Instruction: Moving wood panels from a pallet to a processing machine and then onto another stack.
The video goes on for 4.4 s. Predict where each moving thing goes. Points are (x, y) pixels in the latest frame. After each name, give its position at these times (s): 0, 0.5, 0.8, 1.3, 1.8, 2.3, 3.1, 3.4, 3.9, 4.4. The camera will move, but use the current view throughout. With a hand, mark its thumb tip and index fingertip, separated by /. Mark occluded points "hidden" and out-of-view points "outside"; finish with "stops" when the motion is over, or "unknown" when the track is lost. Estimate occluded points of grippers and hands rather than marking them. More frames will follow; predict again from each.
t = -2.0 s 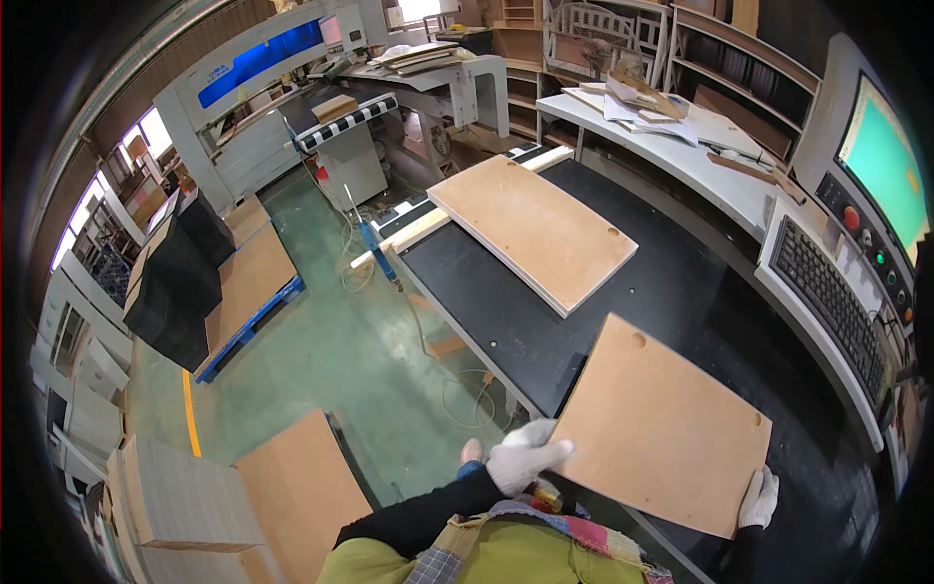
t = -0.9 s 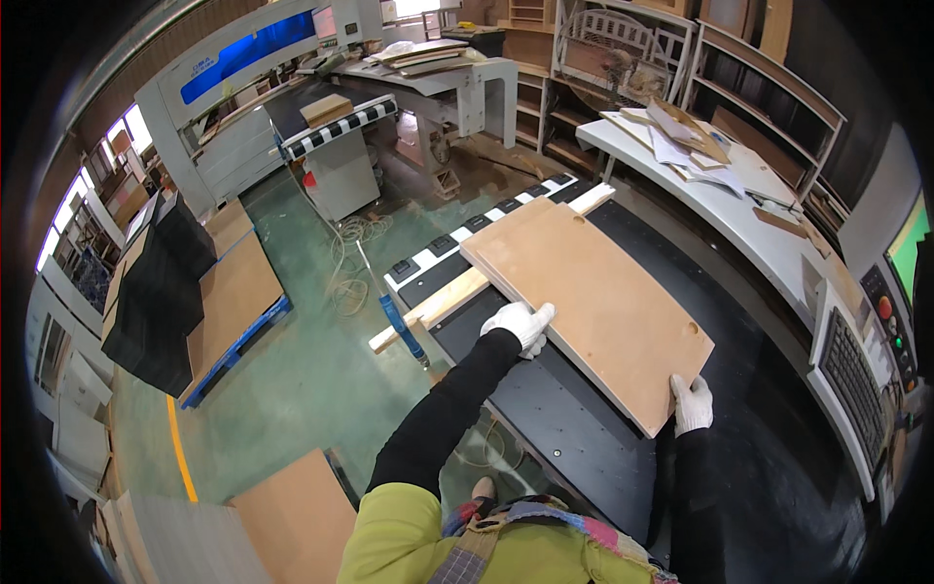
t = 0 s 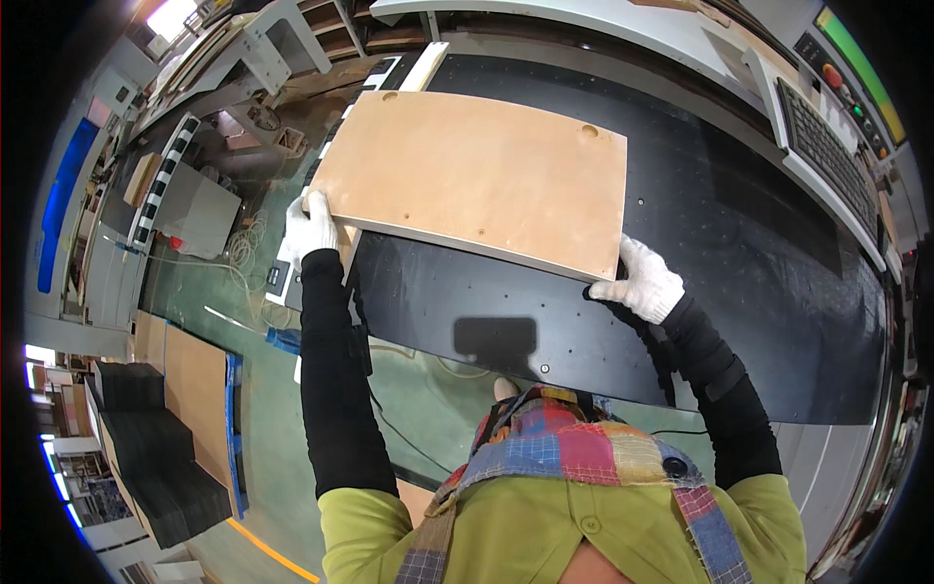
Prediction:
tan drilled wood panel with white edges: (474, 178) (491, 164) (479, 130) stops
left hand: (319, 190)/(303, 199) (328, 190)/(314, 206) (425, 275)/(376, 258) (426, 493)/(429, 497) (361, 511)/(371, 513) (252, 436)/(264, 441) (196, 396)/(201, 401) (168, 345)/(175, 349) (147, 325)/(151, 327) (122, 300)/(125, 304)
right hand: (595, 291)/(605, 235) (599, 282)/(603, 233) (596, 327)/(610, 276) (463, 447)/(458, 427) (255, 458)/(259, 449) (182, 347)/(186, 342) (112, 326)/(116, 325) (107, 301)/(110, 301) (101, 258)/(103, 255) (114, 206)/(115, 200)

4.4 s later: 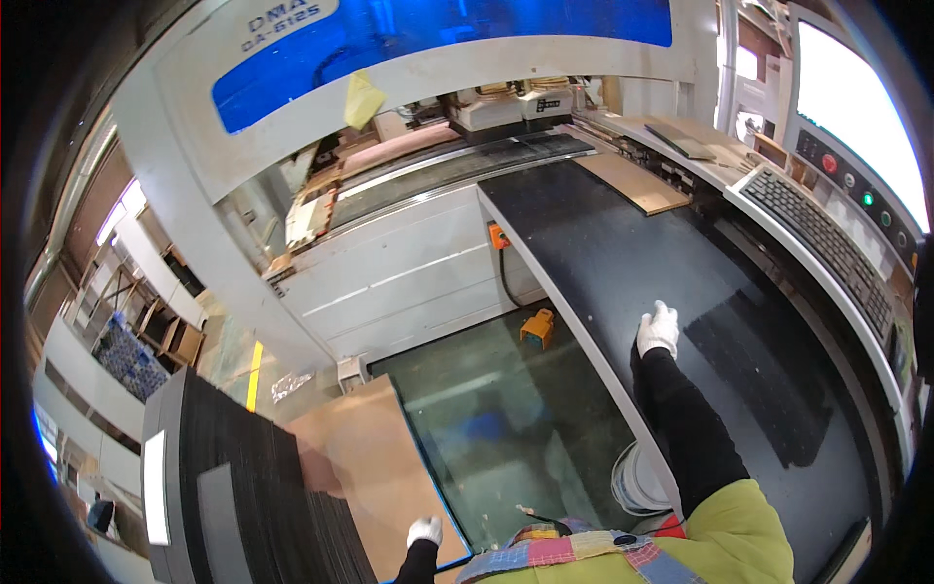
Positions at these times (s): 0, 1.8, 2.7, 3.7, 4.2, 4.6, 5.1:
tan drilled wood panel with dark edges: (632, 181) (725, 319) hidden hidden hidden hidden (795, 467)
dark gray ribbed panel with tan back: (220, 523) (220, 523) (220, 523) (222, 534) (253, 483) (248, 380) (299, 271)
left hand: (437, 517)/(436, 520) (627, 280)/(643, 278) (540, 357)/(549, 355) outside (275, 550)/(283, 562) (215, 470)/(223, 468) (243, 306)/(244, 306)
right hand: (648, 315)/(658, 303) (724, 387)/(751, 402) (560, 323)/(572, 310) (233, 471)/(234, 464) (264, 414)/(271, 419) (293, 316)/(296, 326) (387, 207)/(386, 245)

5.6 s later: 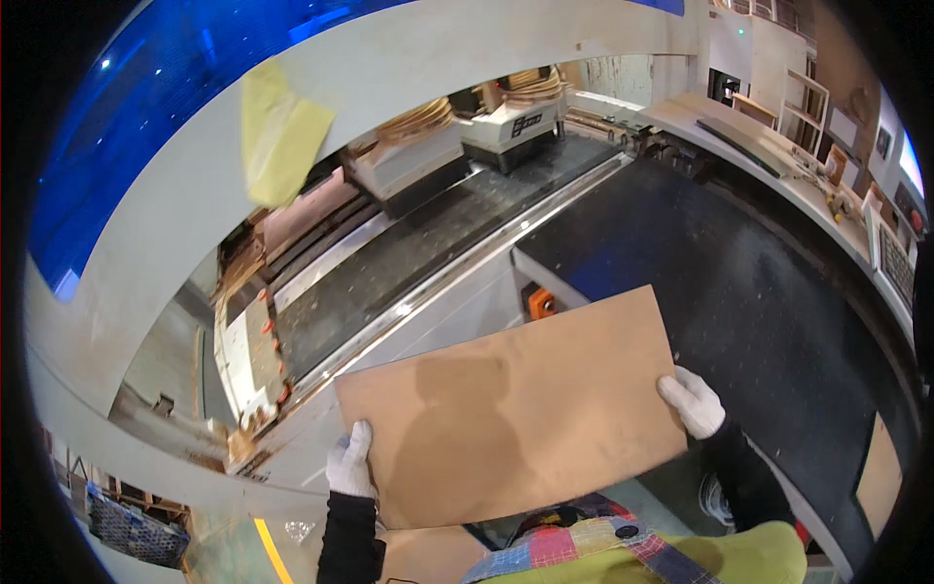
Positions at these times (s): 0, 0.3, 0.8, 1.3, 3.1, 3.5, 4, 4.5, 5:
dark gray ribbed panel with tan back: (514, 416) (616, 278) (616, 187) (603, 157) (613, 148) (613, 149) (613, 148) stops
left hand: (358, 420)/(369, 419) (477, 305)/(468, 303) (568, 209)/(572, 208) (577, 185)/(571, 171) (601, 178)/(595, 171) (600, 178)/(596, 172) (599, 176)/(595, 170) (604, 179)/(594, 171) (606, 183)/(597, 176)
right hand: (661, 380)/(649, 370) (726, 314)/(712, 319) (697, 229)/(693, 238) (663, 190)/(667, 209) (659, 205)/(672, 208) stops

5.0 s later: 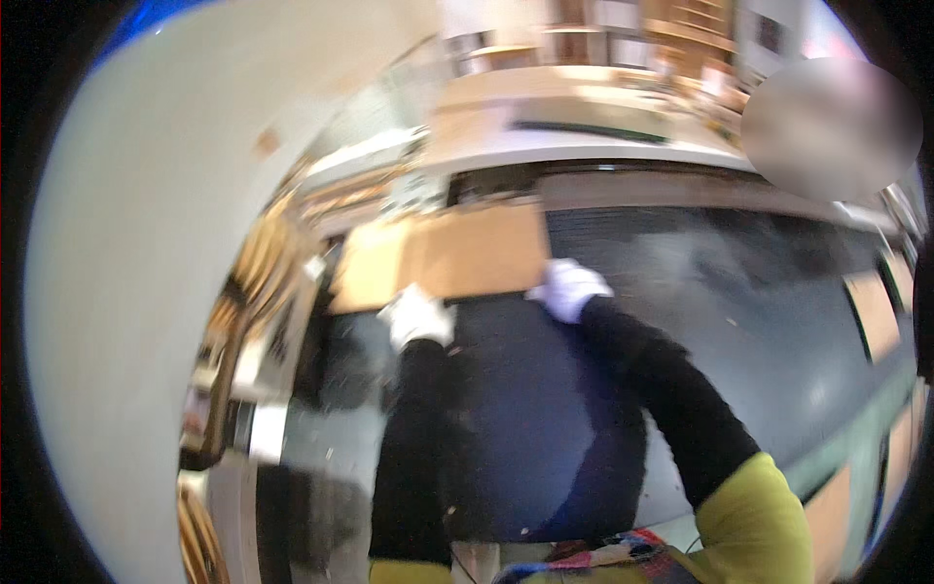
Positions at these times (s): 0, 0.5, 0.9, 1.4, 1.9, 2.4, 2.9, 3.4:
tan drilled wood panel with dark edges: (873, 314) (873, 314) (873, 314) (878, 319) (886, 378) (913, 333) (912, 283) (915, 289)
dark gray ribbed panel with tan back: (442, 255) (490, 255) hidden hidden hidden hidden hidden hidden
left hand: (444, 306)/(423, 302) (582, 400)/(575, 359) (800, 331)/(797, 303) (849, 292)/(844, 274) (862, 357)/(866, 331) (883, 313)/(877, 302) (893, 346)/(893, 329) (902, 369)/(899, 362)
right hand: (535, 297)/(551, 283) (657, 404)/(656, 364) (865, 379)/(867, 372) (876, 350)/(876, 360) (882, 411)/(872, 411) (916, 363)/(914, 356) (913, 294)/(911, 293) (916, 315)/(911, 329)

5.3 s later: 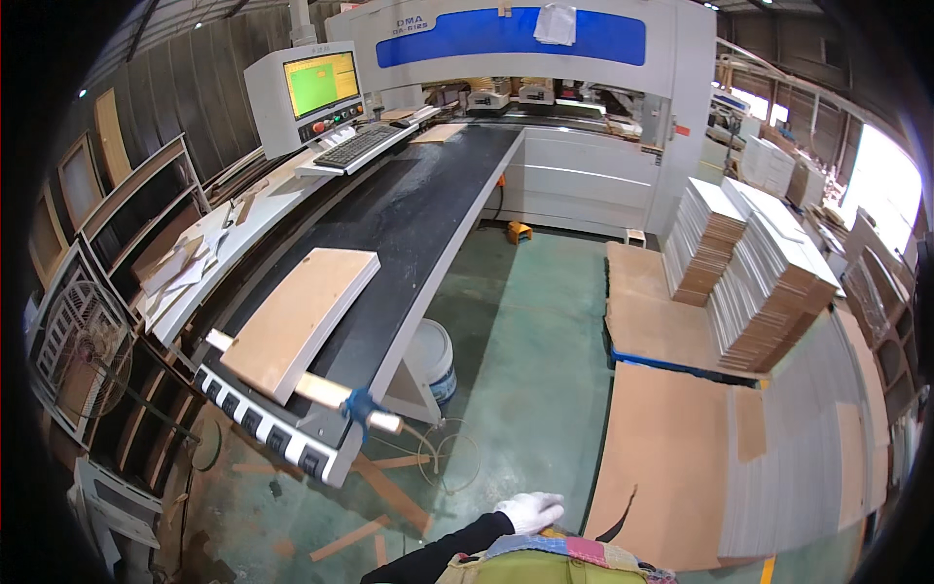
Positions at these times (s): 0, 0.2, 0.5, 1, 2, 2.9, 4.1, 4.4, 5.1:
tan drilled wood panel with white edges: (439, 133) (439, 133) (439, 133) (439, 133) (443, 129) (466, 149) (428, 181) (362, 227) (308, 286)
left hand: (557, 510)/(553, 499) (532, 401)/(526, 397) (487, 260)/(476, 252) (485, 192)/(471, 188) (439, 142)/(433, 148) (491, 168)/(490, 174) (439, 195)/(426, 202) (366, 256)/(363, 273) (325, 283)/(325, 305)
right hand: (639, 572)/(645, 571) (635, 428)/(635, 433) (588, 307)/(594, 311) (606, 209)/(606, 212) (464, 127)/(467, 125) (468, 143)/(466, 143) (449, 168)/(438, 183) (400, 199)/(386, 218) (378, 253)/(367, 264)

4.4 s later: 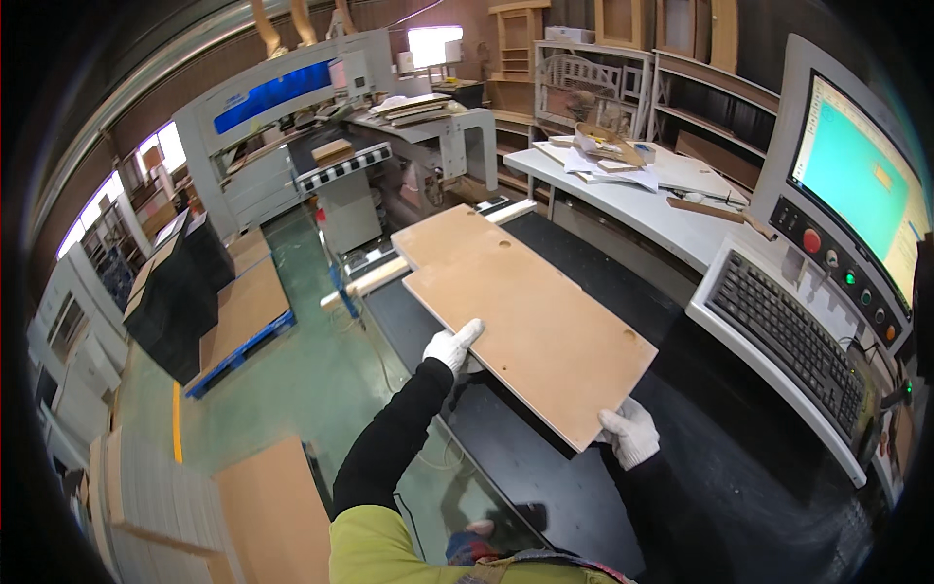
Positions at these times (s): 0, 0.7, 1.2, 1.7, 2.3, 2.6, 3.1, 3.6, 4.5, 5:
tan drilled wood panel with white edges: (528, 324) (489, 264) stops
left hand: (478, 325)/(479, 330) (507, 295)/(505, 304) outside outside outside outside unknown
right hand: (604, 413)/(597, 393) (502, 355)/(520, 351) outside unknown

